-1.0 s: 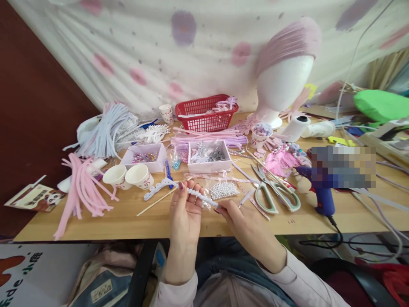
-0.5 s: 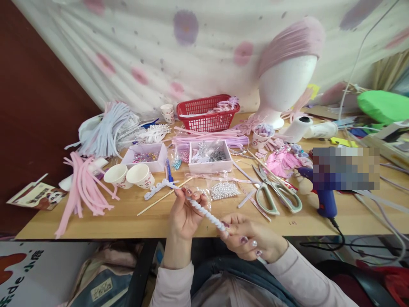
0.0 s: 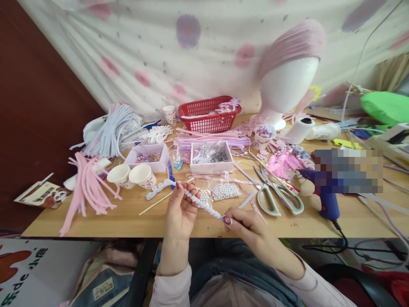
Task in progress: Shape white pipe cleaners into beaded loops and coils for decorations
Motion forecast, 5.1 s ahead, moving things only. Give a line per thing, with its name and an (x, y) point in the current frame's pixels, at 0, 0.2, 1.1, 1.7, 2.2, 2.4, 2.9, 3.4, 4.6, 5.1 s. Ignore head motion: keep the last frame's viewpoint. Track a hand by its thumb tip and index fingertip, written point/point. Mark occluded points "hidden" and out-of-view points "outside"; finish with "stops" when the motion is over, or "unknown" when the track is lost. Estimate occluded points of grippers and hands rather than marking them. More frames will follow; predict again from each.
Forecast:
coiled white pipe cleaner: (204, 206) (211, 208) (218, 211) (211, 206) (215, 211) (209, 203) (200, 203) (200, 201) (191, 193) (189, 189)
left hand: (183, 182)/(184, 186) (181, 187)/(182, 189) (187, 209)/(186, 208) (186, 203)/(179, 199) (182, 198)/(181, 193) (201, 199)/(198, 188) (218, 201)/(214, 195) (220, 198)/(213, 185) (177, 181)/(197, 185) (184, 175)/(190, 178)
right hand: (225, 218)/(231, 232) (232, 218)/(241, 230) (254, 212)/(266, 219) (244, 212)/(236, 212) (245, 218)/(243, 230) (238, 215)/(238, 224) (229, 215)/(230, 213) (230, 209)/(224, 207) (219, 217)/(221, 228) (219, 216)/(222, 229)

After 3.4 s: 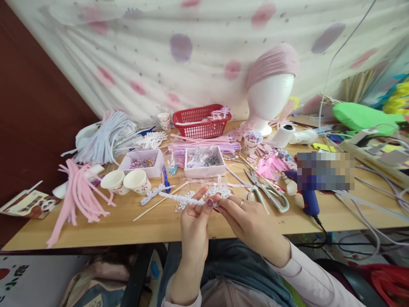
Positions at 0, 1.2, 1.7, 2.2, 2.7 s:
coiled white pipe cleaner: (194, 202) (186, 195) (184, 191) (222, 196) (223, 201)
left hand: (213, 198)/(206, 188) (172, 184)/(191, 188) (178, 178)/(184, 181) (222, 204)/(223, 212) (214, 208)/(219, 224)
right hand: (222, 208)/(217, 208) (212, 217)/(214, 228) (212, 216)/(215, 228) (229, 176)/(230, 180) (236, 188)/(237, 191)

